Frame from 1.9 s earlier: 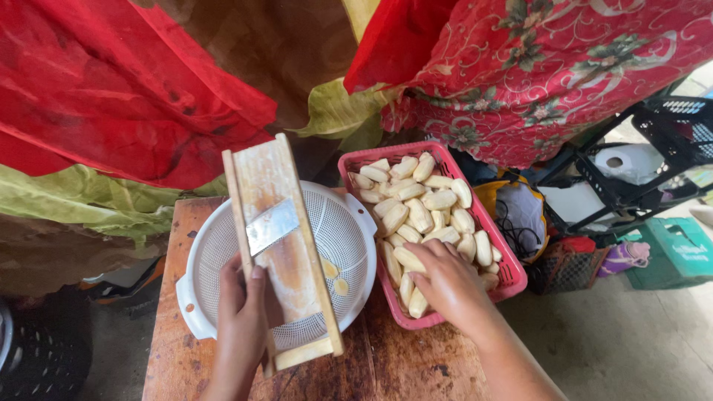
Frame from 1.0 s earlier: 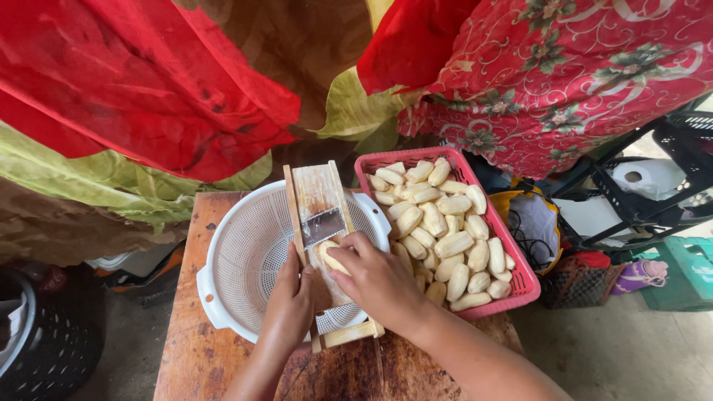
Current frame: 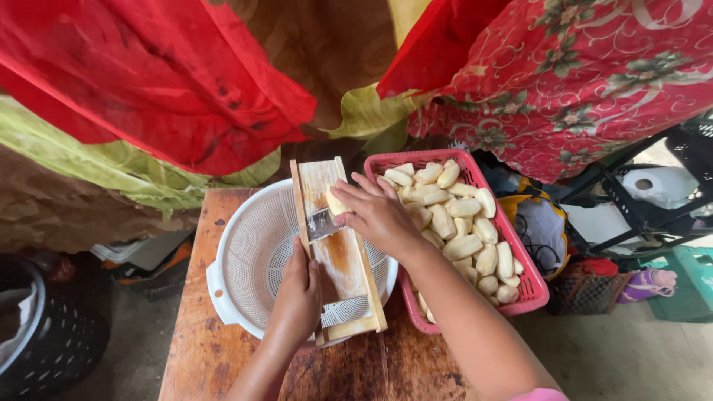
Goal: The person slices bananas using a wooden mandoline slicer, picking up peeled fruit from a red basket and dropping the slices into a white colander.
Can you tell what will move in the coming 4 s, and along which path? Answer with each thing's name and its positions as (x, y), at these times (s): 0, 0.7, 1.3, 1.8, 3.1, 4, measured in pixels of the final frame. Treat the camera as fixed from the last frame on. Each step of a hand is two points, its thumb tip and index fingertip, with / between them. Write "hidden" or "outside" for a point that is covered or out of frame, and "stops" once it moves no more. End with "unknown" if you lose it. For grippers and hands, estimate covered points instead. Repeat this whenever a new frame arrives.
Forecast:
wooden mandoline slicer: (335, 250) (338, 252) (335, 252) (334, 252) (335, 259) (272, 245)
peeled banana: (338, 202) (339, 207) (336, 207) (332, 202) (333, 210) (299, 190)
left hand: (315, 259)/(295, 234) (316, 263)/(297, 236) (314, 263)/(295, 238) (313, 265)/(296, 238) (313, 264)/(298, 234) (237, 247)/(241, 227)
right hand: (335, 223)/(330, 193) (337, 223)/(335, 192) (336, 223)/(332, 194) (335, 218)/(329, 189) (337, 220)/(325, 194) (345, 279)/(342, 262)

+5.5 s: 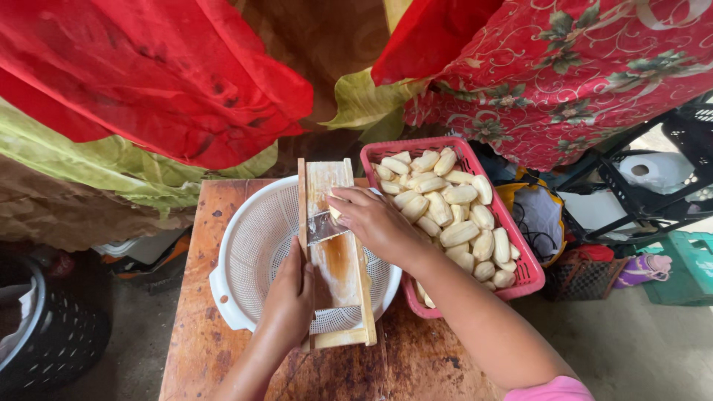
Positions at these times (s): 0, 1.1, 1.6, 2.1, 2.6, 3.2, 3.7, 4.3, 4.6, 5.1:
wooden mandoline slicer: (334, 252) (335, 254) (333, 249) (333, 251) (326, 247) (334, 252) (335, 251) (332, 249) (297, 232) (277, 238)
peeled banana: (336, 209) (334, 212) (337, 230) (336, 266) (325, 205) (338, 250) (329, 262) (329, 202) (310, 172) (295, 175)
left hand: (310, 264)/(294, 236) (308, 265)/(295, 236) (309, 263)/(293, 236) (308, 264)/(293, 237) (305, 261)/(291, 234) (309, 263)/(294, 236) (312, 262)/(294, 237) (308, 261)/(294, 233) (259, 244)/(267, 226) (242, 242)/(247, 218)
right hand: (343, 224)/(329, 200) (335, 225)/(327, 199) (338, 248)/(325, 218) (340, 280)/(325, 248) (327, 219)/(318, 194) (340, 263)/(327, 237) (333, 273)/(322, 242) (329, 211)/(324, 189) (379, 179)/(376, 164) (340, 270)/(344, 245)

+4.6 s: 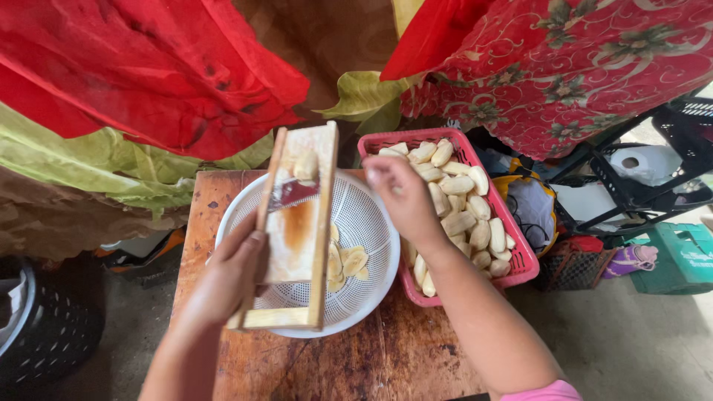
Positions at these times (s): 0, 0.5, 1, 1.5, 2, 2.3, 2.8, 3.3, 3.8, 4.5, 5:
wooden mandoline slicer: (293, 226) (273, 231) (270, 234) (274, 241) (311, 253) (312, 250) (312, 247) (313, 250) (314, 249) (258, 223) (260, 219)
peeled banana: (305, 166) (290, 169) (283, 174) (285, 182) (313, 201) (308, 226) (304, 252) (304, 210) (303, 246) (265, 169) (271, 161)
pile of banana slices: (346, 263) (334, 266) (332, 271) (337, 261) (339, 262) (339, 262) (339, 262) (339, 262) (339, 262) (339, 262) (324, 277)
left hand: (255, 238)/(262, 221) (238, 235)/(242, 212) (233, 242)/(237, 216) (241, 250)/(243, 227) (286, 266)/(272, 237) (287, 267)/(271, 237) (287, 265)/(269, 236) (288, 261)/(271, 238) (289, 265)/(269, 237) (223, 227)/(232, 210) (218, 217)/(231, 199)
right hand: (374, 172)/(371, 158) (336, 265)/(340, 240) (324, 267)/(325, 254) (341, 240)/(329, 238) (323, 221)/(310, 200) (315, 247)/(305, 231) (311, 269)/(299, 242) (311, 220)/(298, 200) (308, 258)/(297, 237) (337, 196)/(329, 182) (275, 238)/(264, 230)

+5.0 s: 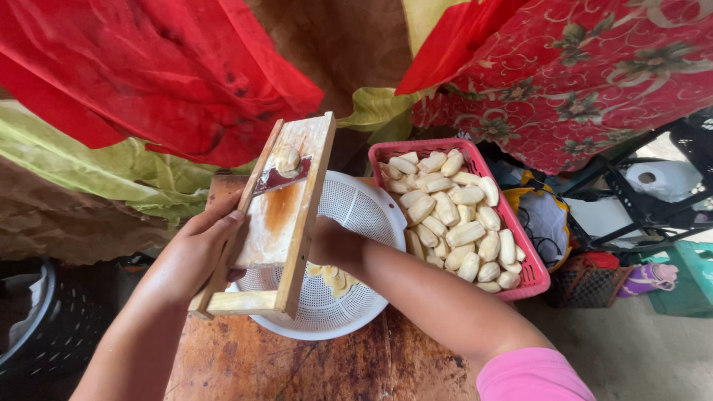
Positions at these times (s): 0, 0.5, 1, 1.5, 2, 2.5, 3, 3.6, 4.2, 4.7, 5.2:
wooden mandoline slicer: (274, 216) (270, 223) (328, 249) (331, 245) (330, 244) (330, 246) (324, 243) stops
peeled banana: (287, 160) (281, 169) (321, 204) (322, 251) (323, 223) (322, 250) (321, 236) (320, 212) (320, 231) (320, 238) (324, 211)
pile of banana slices: (334, 275) (342, 267) (360, 268) stops
left hand: (234, 212)/(247, 196) (229, 227)/(241, 208) (302, 260)/(292, 231) (307, 260)/(291, 233) (305, 256)/(291, 228) (303, 259)/(289, 232) (302, 256)/(287, 230) stops
right hand: (287, 236)/(276, 229) (304, 227)/(292, 222) (341, 220)/(328, 198) (327, 268)/(321, 247) (325, 237)/(321, 215) (325, 262)/(319, 240) (324, 247)/(315, 230) (322, 213)/(316, 198) (325, 239)/(316, 225) (325, 246)/(317, 232) (326, 217)/(318, 202)

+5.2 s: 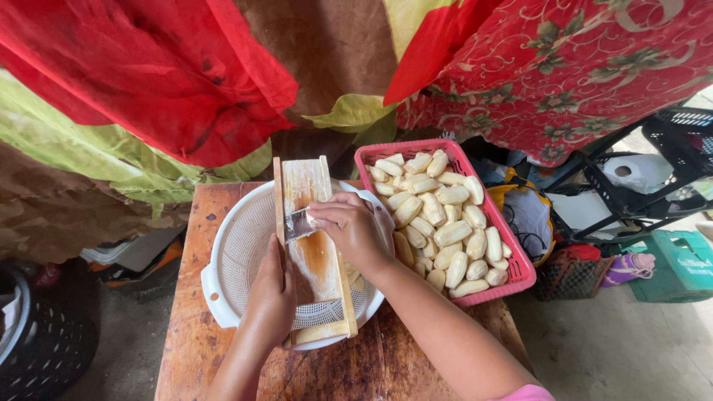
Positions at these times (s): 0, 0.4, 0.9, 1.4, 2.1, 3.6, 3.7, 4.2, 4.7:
peeled banana: (315, 218) (315, 262) (313, 219) (307, 241) (304, 241) (310, 246) (308, 239) (302, 241) (303, 233)
right hand: (317, 224)/(309, 209) (312, 268)/(305, 255) (315, 223)/(307, 208) (308, 248)/(301, 238) (302, 241)/(298, 231) (311, 253)/(308, 242) (310, 247)/(307, 236) (305, 245)/(302, 236) (302, 233)/(305, 227)

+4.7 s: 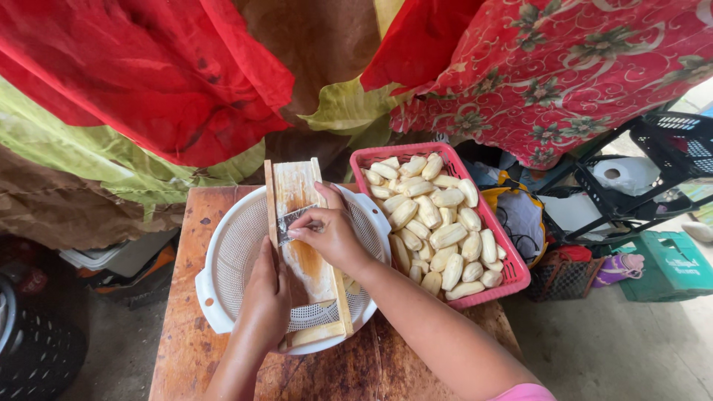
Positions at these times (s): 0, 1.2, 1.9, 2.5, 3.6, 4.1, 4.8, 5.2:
wooden mandoline slicer: (305, 251) (242, 241) (316, 247) stops
peeled banana: (402, 214) (402, 214) (410, 212) (420, 220) (321, 191) (322, 226) (320, 196) (324, 256)
pile of banana slices: hidden (314, 271) (352, 265) (352, 265) hidden hidden hidden hidden
left hand: (282, 260)/(266, 236) (210, 246)/(231, 235) (288, 257)/(279, 228) (297, 264)/(278, 233) stops
right hand: (294, 234)/(297, 228) (313, 248)/(308, 245) (412, 226)/(407, 205) (427, 228)/(414, 217) (326, 212)/(322, 186) (324, 250)/(320, 216) (317, 212)/(316, 190) (323, 288)/(325, 248)

